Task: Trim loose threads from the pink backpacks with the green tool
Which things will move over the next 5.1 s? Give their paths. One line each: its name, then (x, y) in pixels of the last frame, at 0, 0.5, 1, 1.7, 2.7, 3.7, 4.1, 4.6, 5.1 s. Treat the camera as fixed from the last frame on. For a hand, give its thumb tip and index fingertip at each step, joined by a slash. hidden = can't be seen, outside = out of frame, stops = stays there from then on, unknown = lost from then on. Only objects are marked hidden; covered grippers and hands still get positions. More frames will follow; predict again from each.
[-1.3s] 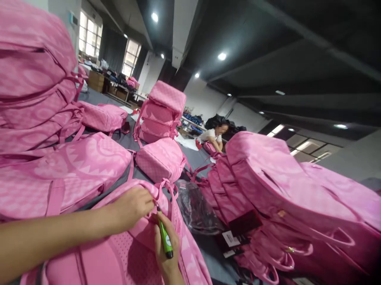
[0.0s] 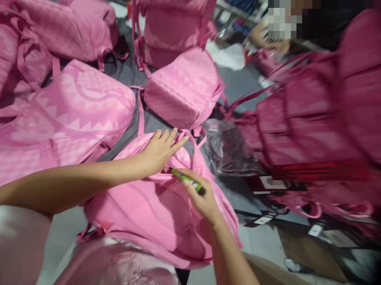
green thread-trimming pen tool: (188, 181) (185, 179) (181, 179) (177, 178) (177, 181) (177, 178) (174, 177) (163, 192) (164, 186)
pink backpack: (161, 202) (157, 198) (160, 195) (160, 194) (160, 193) (158, 194) (153, 203) (165, 207) (167, 205)
left hand: (166, 163)/(185, 139) (165, 158)/(181, 140) (167, 157)/(180, 141) (166, 157)/(180, 141) (166, 156)/(180, 141) (166, 159)/(179, 141) (166, 156)/(179, 142) (132, 170)/(166, 143) (128, 164)/(148, 131)
right hand: (180, 181)/(174, 174) (177, 177)/(169, 172) (172, 177)/(166, 172) (170, 175)/(166, 172) (170, 176)/(168, 171) (167, 174)/(164, 172) (169, 176)/(165, 177) (157, 189)/(152, 188) (157, 185)/(153, 179)

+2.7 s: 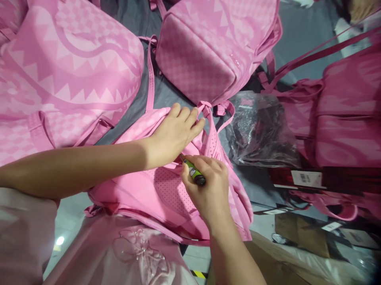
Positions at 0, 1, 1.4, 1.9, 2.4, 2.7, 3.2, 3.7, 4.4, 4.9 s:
green thread-trimming pen tool: (193, 171) (195, 167) (189, 166) (175, 185) (177, 177) (162, 168) (166, 168) (169, 168) (167, 166) (166, 164)
pink backpack: (171, 180) (168, 182) (162, 191) (176, 199) (179, 197) (178, 193) (176, 189) (182, 186) (174, 187) (166, 186)
left hand: (181, 138)/(202, 119) (181, 142)/(202, 119) (181, 138)/(201, 120) (139, 153)/(183, 121) (133, 146)/(159, 103) (134, 139)/(161, 105) (135, 138)/(163, 106) (140, 136)/(165, 104) stops
right hand: (185, 164)/(183, 158) (182, 162)/(178, 158) (184, 164)/(178, 165) (168, 181)/(161, 179) (169, 175)/(164, 167) (155, 168)/(151, 157) (156, 164)/(155, 154) (159, 164)/(158, 154) (156, 160)/(154, 152) (155, 158)/(154, 152)

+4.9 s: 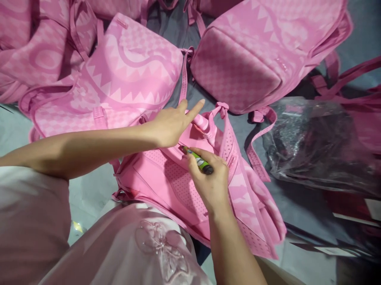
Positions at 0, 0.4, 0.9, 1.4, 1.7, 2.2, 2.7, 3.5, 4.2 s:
green thread-trimming pen tool: (198, 160) (197, 157) (198, 159) (323, 202) (311, 182) (302, 168) (352, 198) (314, 210) (277, 186)
pink backpack: (196, 182) (195, 183) (193, 180) (184, 179) (195, 179) (186, 175) (182, 182) (189, 205) (189, 205)
small black card: hidden hidden hidden hidden hidden hidden (343, 185) (227, 173) (220, 162)
left hand: (172, 133)/(202, 102) (173, 133)/(203, 101) (172, 132)/(200, 102) (179, 130)/(204, 99) (185, 127)/(221, 94) (175, 130)/(191, 104) (175, 131)/(195, 103) (197, 161)/(213, 163) (175, 158)/(190, 136)
right hand: (188, 153)/(186, 148) (187, 152)/(184, 147) (188, 152)/(185, 147) (297, 169)/(278, 155) (324, 191)/(326, 183) (296, 166)/(305, 167) (350, 196)/(341, 188) (259, 177)/(245, 170) (231, 169)/(226, 172)

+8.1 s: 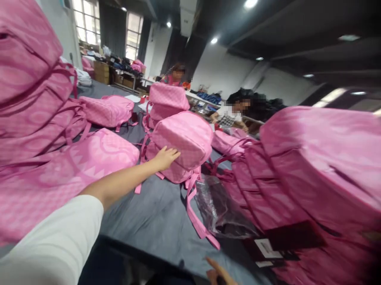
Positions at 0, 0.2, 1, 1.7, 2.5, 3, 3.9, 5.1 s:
green thread-trimming pen tool: hidden hidden hidden (188, 241) (178, 239) (197, 255) (193, 247) (183, 234)
pink backpack: (182, 142) (188, 147) stops
pink backpack: (68, 178) (68, 178) (145, 234) (134, 251) (129, 228) (131, 221) (132, 203) hidden
left hand: (172, 161)/(179, 155) (144, 172)/(147, 153) (83, 200)/(85, 195) outside/(140, 281) (169, 208)/(166, 194) (163, 229)/(166, 214) (168, 230)/(165, 226) unknown

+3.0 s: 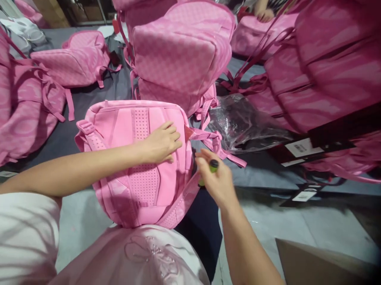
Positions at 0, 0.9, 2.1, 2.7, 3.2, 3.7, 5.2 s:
green thread-trimming pen tool: (210, 169) (206, 165) (195, 158) hidden hidden (154, 191) (165, 171)
pink backpack: (140, 162) (136, 148) hidden hidden hidden (143, 190) (150, 180)
left hand: (173, 159)/(173, 146) (179, 159)/(175, 157) unknown
right hand: (199, 156)/(196, 151) (188, 157)/(191, 162) (180, 156)/(189, 165) unknown

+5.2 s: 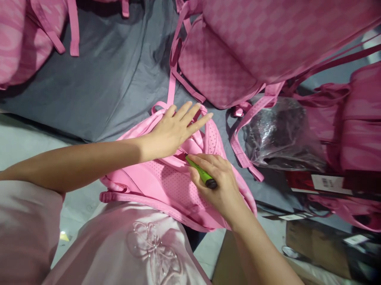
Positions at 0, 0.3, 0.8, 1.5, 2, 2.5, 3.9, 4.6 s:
green thread-trimming pen tool: (201, 172) (205, 171) (219, 169) (205, 168) (202, 165) (201, 169) (185, 159) (179, 158)
pink backpack: (176, 174) (175, 175) (177, 173) (176, 169) (173, 169) (172, 168) (189, 179) (190, 179)
left hand: (180, 138)/(212, 115) (191, 143)/(228, 128) (188, 139)/(224, 124) (187, 139)/(217, 122) (188, 142)/(216, 125) (187, 142)/(215, 124) (159, 139)/(198, 112) (154, 134)/(187, 103)
right hand: (191, 167)/(186, 159) (195, 166)/(189, 159) (206, 167)/(202, 159) (196, 166)/(191, 158) (190, 163)/(187, 161) (194, 165)/(186, 161) (175, 159)/(172, 149) (171, 157)/(168, 146)

